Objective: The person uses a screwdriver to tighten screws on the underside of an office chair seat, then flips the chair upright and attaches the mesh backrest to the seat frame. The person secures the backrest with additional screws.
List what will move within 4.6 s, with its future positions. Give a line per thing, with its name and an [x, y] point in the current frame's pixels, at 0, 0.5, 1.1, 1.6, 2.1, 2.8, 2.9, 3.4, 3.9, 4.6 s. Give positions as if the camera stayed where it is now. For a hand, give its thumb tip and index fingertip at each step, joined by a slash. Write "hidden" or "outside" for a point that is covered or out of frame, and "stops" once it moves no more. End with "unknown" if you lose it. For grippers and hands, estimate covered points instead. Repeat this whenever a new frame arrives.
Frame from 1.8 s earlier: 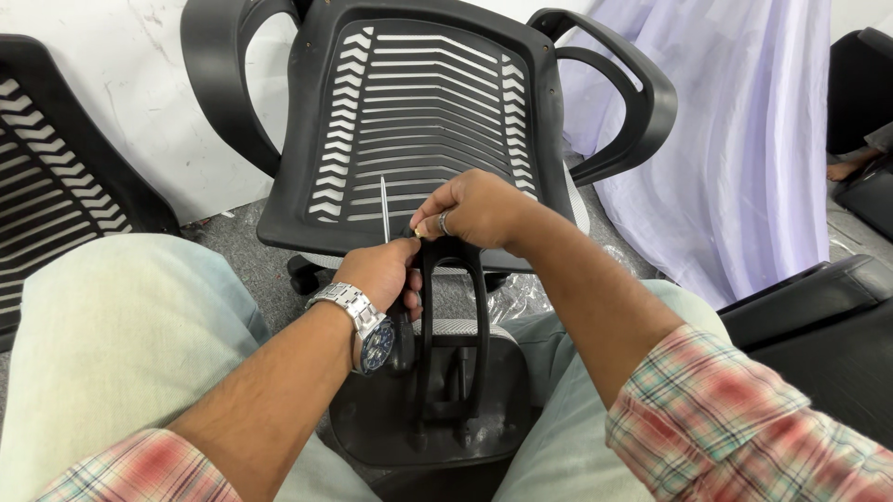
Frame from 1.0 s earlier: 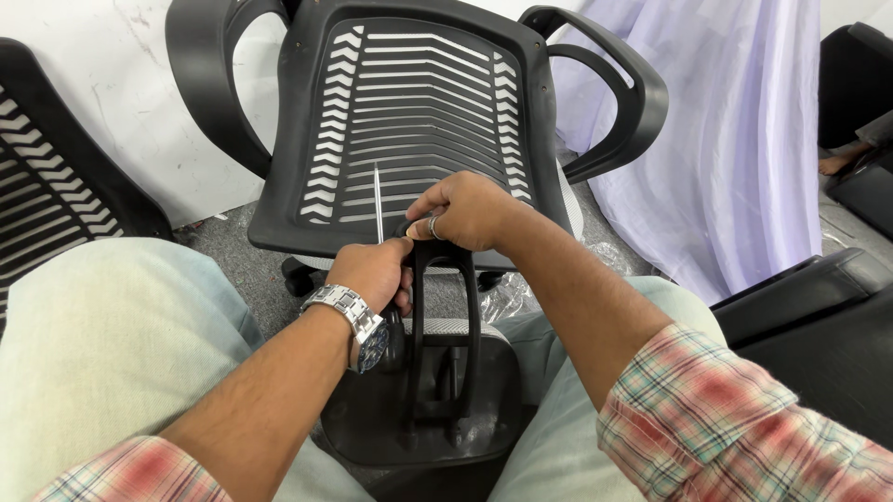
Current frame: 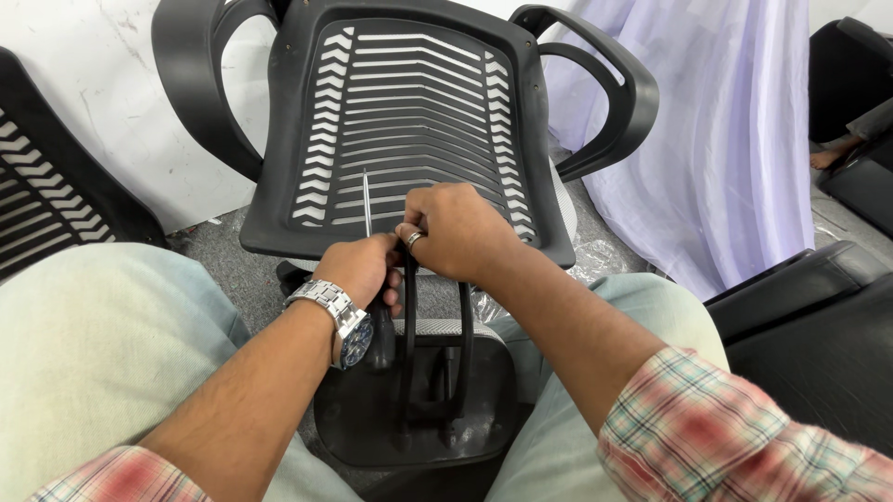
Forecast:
black-handled screwdriver: [377, 304] [387, 243] [514, 179] [471, 140] [456, 139] [466, 134] [467, 135] [450, 137] [448, 130] [438, 149]
left hand: [395, 234]/[405, 264] [337, 201]/[373, 212] [369, 198]/[367, 185] [395, 219]/[399, 208] [384, 229]/[400, 218] [400, 232]/[401, 224] stops
right hand: [401, 231]/[413, 229] [401, 281]/[408, 242] [520, 188]/[545, 141] [448, 149]/[504, 37] [431, 148]/[476, 42] [446, 138]/[487, 35] [449, 138]/[490, 34] [428, 150]/[467, 68] [423, 137]/[454, 50] [411, 106]/[468, 86]

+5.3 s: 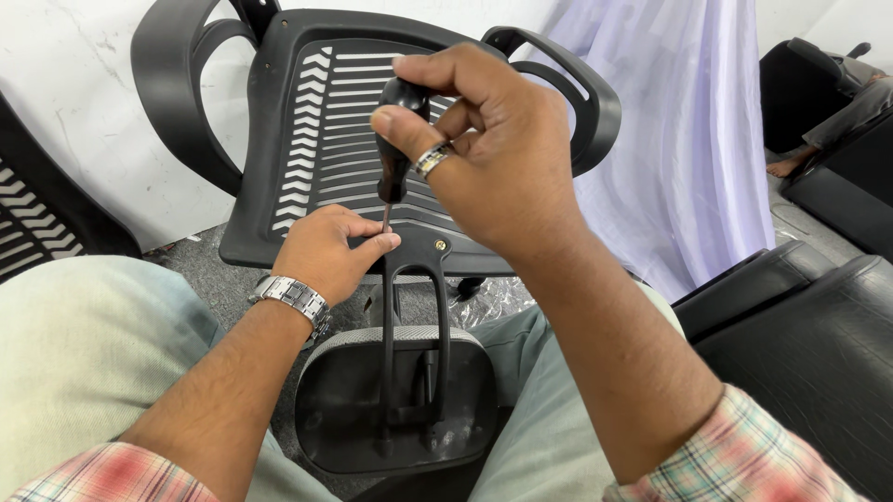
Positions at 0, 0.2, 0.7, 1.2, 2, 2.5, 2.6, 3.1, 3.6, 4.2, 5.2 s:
black-handled screwdriver: [395, 153] [400, 155] [402, 153] [401, 160] [391, 153] [396, 157] [397, 160] [413, 163] [399, 159] [391, 171] [396, 166]
left hand: [395, 240]/[385, 232] [398, 233]/[390, 227] [398, 229]/[389, 230] [402, 215]/[373, 228] [398, 214]/[380, 222] [399, 220]/[380, 231] [400, 220]/[384, 232] [401, 224]/[392, 225] [398, 223]/[397, 224] [395, 230]/[399, 227] [376, 232]/[377, 229]
right hand: [385, 120]/[407, 77] [365, 112]/[426, 86] [409, 116]/[390, 70] [363, 118]/[406, 77] [355, 119]/[407, 91] [373, 147]/[411, 100] [362, 143]/[421, 107] [398, 136]/[422, 92] [404, 152]/[393, 85] [379, 160]/[377, 113] [386, 183]/[389, 124]

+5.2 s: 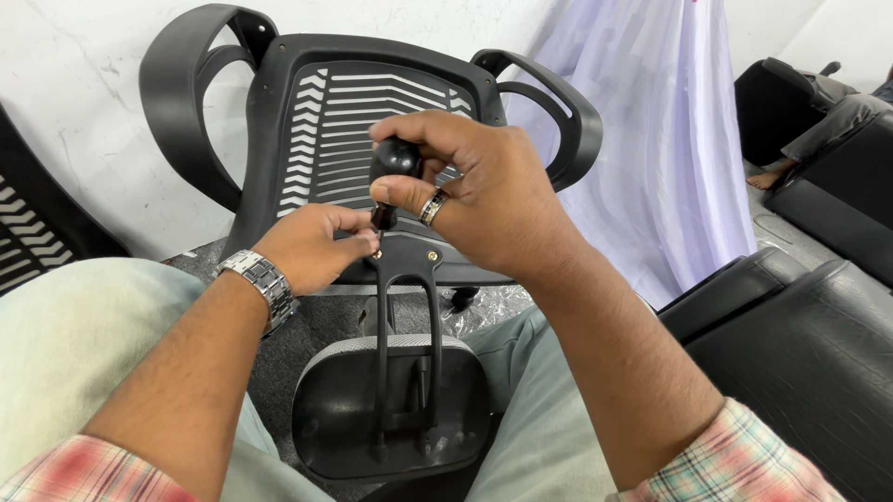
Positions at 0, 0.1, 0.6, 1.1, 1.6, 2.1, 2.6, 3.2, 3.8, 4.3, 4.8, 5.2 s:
black-handled screwdriver: [391, 179] [396, 179] [395, 172] [389, 178] [391, 175] [392, 178] [388, 176] [396, 173] [399, 174] [396, 175] [407, 184] [409, 188]
left hand: [371, 243]/[372, 240] [360, 232]/[365, 220] [382, 268]/[378, 300] [392, 262]/[393, 266] [393, 259]/[391, 266] stops
right hand: [381, 195]/[384, 140] [376, 191]/[392, 137] [390, 181]/[384, 113] [379, 185]/[391, 140] [388, 175]/[372, 103] [378, 185]/[392, 131] [380, 191]/[372, 117] [385, 186]/[390, 118] [388, 190]/[393, 121] [384, 189]/[383, 122] [397, 197]/[409, 133] [391, 199]/[419, 152]

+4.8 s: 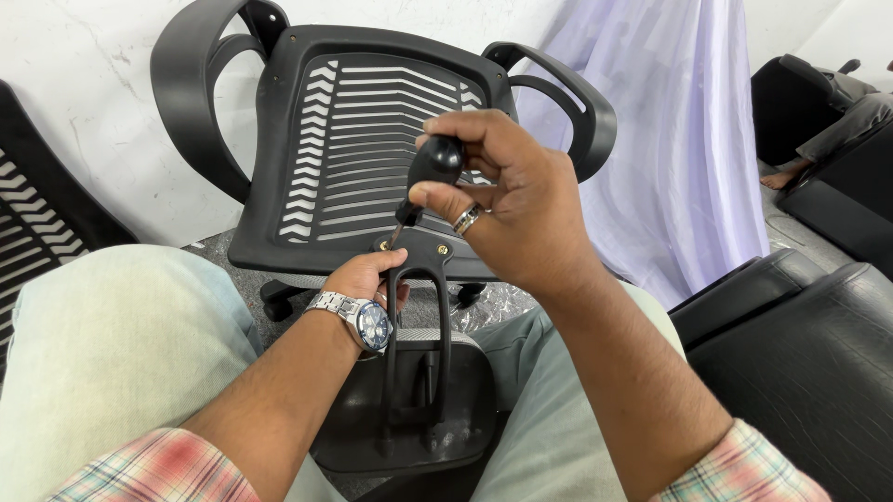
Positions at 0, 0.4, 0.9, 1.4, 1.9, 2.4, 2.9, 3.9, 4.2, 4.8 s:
black-handled screwdriver: [426, 179] [427, 182] [420, 187] [407, 208] [401, 219] [407, 219] [404, 244] [428, 197] stops
right hand: [416, 192]/[429, 127] [409, 193]/[437, 146] [405, 207]/[415, 124] [393, 240]/[404, 173] [374, 242]/[405, 188] [398, 247]/[387, 176] [371, 264]/[410, 208] [424, 215]/[435, 147] stops

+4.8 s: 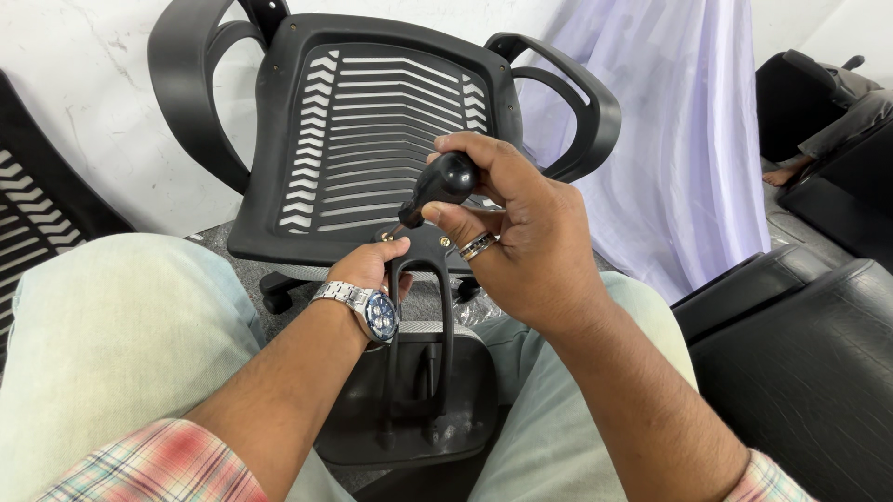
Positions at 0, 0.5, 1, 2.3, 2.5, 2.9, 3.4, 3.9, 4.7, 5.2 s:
black-handled screwdriver: [433, 190] [418, 177] [422, 186] [437, 174] [435, 166] [462, 147] [510, 163] [504, 171] [493, 201] [487, 196]
left hand: [402, 240]/[399, 244] [404, 241]/[402, 246] [405, 240]/[401, 245] [403, 239]/[400, 244] [403, 239]/[401, 246] [404, 239]/[401, 245] [426, 243]/[427, 258] [429, 245]/[430, 260] [426, 244]/[425, 260] [424, 244]/[423, 259]
right hand: [426, 210]/[440, 141] [408, 199]/[401, 125] [406, 211]/[416, 155] [413, 173]/[450, 137] [415, 173]/[445, 90] [456, 155]/[485, 92] [513, 158]/[533, 100] [519, 176]/[520, 111] [492, 220]/[506, 174] [484, 215]/[485, 163]

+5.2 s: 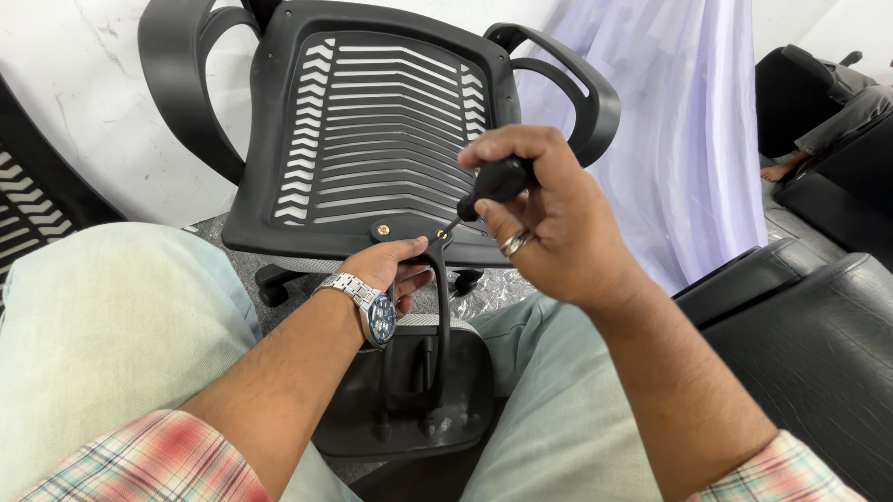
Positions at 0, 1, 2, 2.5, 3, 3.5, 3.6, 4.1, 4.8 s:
black-handled screwdriver: [488, 188] [494, 169] [440, 204] [428, 210] [422, 212] [419, 196] [420, 199] [419, 202] [424, 168]
right hand: [485, 208]/[487, 154] [457, 170]/[509, 110] [481, 231]/[473, 211] [473, 226]/[478, 226] [476, 227]/[464, 222] [453, 223]/[450, 204] [455, 222]/[458, 203] [450, 228]/[465, 207] [412, 183]/[406, 140]

